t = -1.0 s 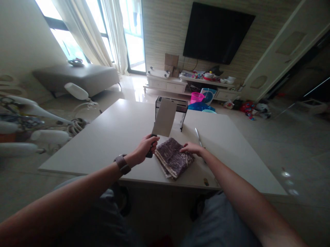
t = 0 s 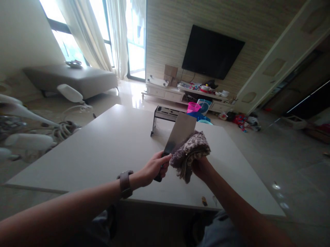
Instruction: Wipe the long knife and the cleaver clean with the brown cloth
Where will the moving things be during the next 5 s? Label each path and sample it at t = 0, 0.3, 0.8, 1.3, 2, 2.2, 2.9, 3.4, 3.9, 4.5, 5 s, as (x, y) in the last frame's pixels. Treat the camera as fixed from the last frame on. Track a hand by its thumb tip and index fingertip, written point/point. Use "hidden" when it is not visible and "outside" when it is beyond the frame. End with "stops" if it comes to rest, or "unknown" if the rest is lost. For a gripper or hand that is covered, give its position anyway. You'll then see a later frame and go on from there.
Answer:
steel cleaver with black handle: (178, 136) (181, 139) (173, 154) (176, 153) (172, 161) (171, 165) (172, 159) (179, 143) (181, 137) (185, 134) (179, 149)
brown patterned cloth: (190, 153) (183, 157) (187, 156) (200, 147) (201, 151) (193, 159) (198, 148) (186, 152) (188, 150) (184, 155) (201, 142)
left hand: (174, 155)/(168, 159) (173, 161)/(170, 164) (168, 165)/(166, 169) (166, 160)/(161, 163) (159, 165)/(155, 167) (159, 167)/(153, 169) (159, 167)/(156, 166) (169, 168)/(165, 167) (171, 164)/(168, 164) (175, 166)/(174, 163) (171, 166)/(166, 165)
right hand: (189, 153)/(185, 151) (182, 158)/(182, 152) (186, 151)/(185, 150) (199, 147)/(200, 142) (199, 154)/(199, 145) (191, 163)/(190, 152) (197, 149)/(199, 143) (187, 149)/(187, 144) (187, 148)/(189, 140) (180, 155)/(183, 146) (200, 141)/(201, 137)

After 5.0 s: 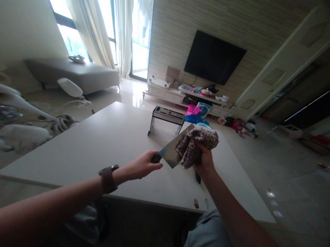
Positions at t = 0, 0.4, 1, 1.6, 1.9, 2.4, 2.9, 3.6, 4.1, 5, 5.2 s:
steel cleaver with black handle: (174, 149) (172, 151) (168, 161) (168, 164) (170, 159) (184, 137) (186, 140) (184, 140) (184, 137) (183, 139) (182, 140)
brown patterned cloth: (196, 144) (188, 151) (192, 155) (193, 160) (198, 153) (185, 158) (186, 162) (182, 164) (191, 159) (183, 164) (188, 159)
left hand: (165, 166)/(160, 164) (166, 171)/(162, 168) (154, 167)/(151, 165) (154, 169)/(154, 167) (154, 164)/(150, 164) (173, 164)/(170, 162) (167, 179)/(159, 178) (168, 175)/(155, 177) (166, 169)/(157, 167) (170, 167)/(161, 175) (165, 166)/(157, 172)
right hand: (195, 142)/(196, 139) (188, 148)/(189, 144) (190, 159)/(191, 149) (191, 160)/(191, 154) (198, 155)/(199, 147) (186, 155)/(187, 150) (186, 161)/(188, 151) (180, 163)/(181, 156) (189, 158)/(192, 149) (178, 164)/(181, 156) (186, 158)/(189, 151)

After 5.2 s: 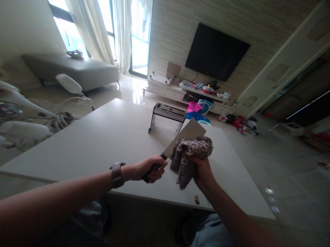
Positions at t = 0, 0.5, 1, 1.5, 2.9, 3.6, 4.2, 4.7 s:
steel cleaver with black handle: (183, 137) (185, 140) (176, 156) (177, 155) (170, 170) (175, 150) (181, 143) (183, 136)
brown patterned cloth: (189, 156) (187, 158) (195, 152) (197, 152) (192, 159) (204, 145) (194, 148) (183, 156)
left hand: (166, 163)/(157, 169) (166, 168)/(158, 173) (164, 170)/(155, 171) (166, 173)/(159, 171) (155, 178)/(143, 175) (161, 167)/(154, 165) (171, 167)/(163, 168) (168, 164)/(160, 169)
right hand: (186, 155)/(190, 148) (184, 156)/(186, 147) (193, 151)/(196, 146) (195, 150)/(196, 145) (189, 166)/(190, 155) (200, 150)/(204, 142) (194, 149)/(195, 142) (178, 157)/(181, 147)

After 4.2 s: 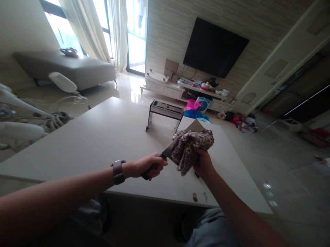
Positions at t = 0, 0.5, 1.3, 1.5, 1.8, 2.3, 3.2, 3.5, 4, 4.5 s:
steel cleaver with black handle: (178, 141) (180, 134) (171, 125) (181, 133) (181, 134) (182, 134) (184, 138) (184, 137) (183, 136) (180, 136)
brown patterned cloth: (191, 146) (180, 154) (186, 147) (181, 152) (185, 149) (180, 151) (182, 155) stops
left hand: (167, 165)/(159, 167) (164, 162)/(156, 167) (164, 152)/(161, 149) (165, 159)/(166, 154) (172, 174)/(170, 170) (173, 175)/(170, 173) (171, 177)/(172, 173) (171, 177)/(173, 172) (168, 176)/(168, 173) (165, 172)/(165, 169)
right hand: (191, 147)/(192, 140) (175, 155)/(179, 145) (188, 149)/(188, 145) (181, 150)/(182, 145) (184, 149)/(186, 146) (176, 153)/(178, 148) (178, 153)/(181, 148) (177, 153)/(181, 148) (177, 154)/(181, 149) (178, 154)/(181, 146)

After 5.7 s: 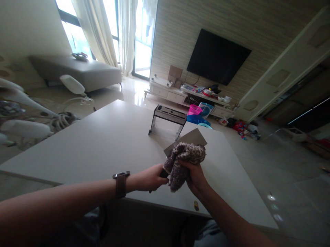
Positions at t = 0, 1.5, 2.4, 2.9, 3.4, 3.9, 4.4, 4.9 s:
steel cleaver with black handle: (184, 142) (182, 142) (182, 142) (182, 142) (178, 152) (172, 162) (174, 160) (173, 156)
brown patterned cloth: (183, 161) (182, 160) (181, 160) (181, 160) (197, 152) (202, 155) (206, 158) (207, 153)
left hand: (171, 182)/(171, 180) (170, 183)/(170, 181) (171, 183)/(170, 180) (170, 183)/(170, 180) (165, 183)/(165, 178) (146, 187)/(149, 182) (148, 182)/(153, 178) (146, 176)/(151, 172)
right hand: (179, 161)/(182, 155) (179, 161)/(181, 156) (179, 160)/(181, 155) (178, 161)/(181, 155) (194, 152)/(196, 149) (198, 156)/(199, 148) (205, 160)/(204, 154) (204, 157)/(205, 149)

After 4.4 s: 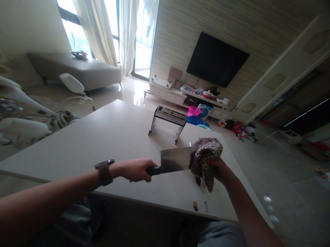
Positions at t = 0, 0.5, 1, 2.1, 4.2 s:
brown patterned cloth: (206, 158) (207, 154) (198, 163) (194, 158) (193, 161)
left hand: (149, 182)/(154, 177) (147, 176)/(151, 172) (142, 173)/(147, 170) (145, 179)/(150, 176) (144, 175)/(149, 174)
right hand: (205, 160)/(204, 154) (205, 158)/(205, 149) (200, 170)/(197, 160) (194, 162)/(194, 153) (190, 165)/(191, 157)

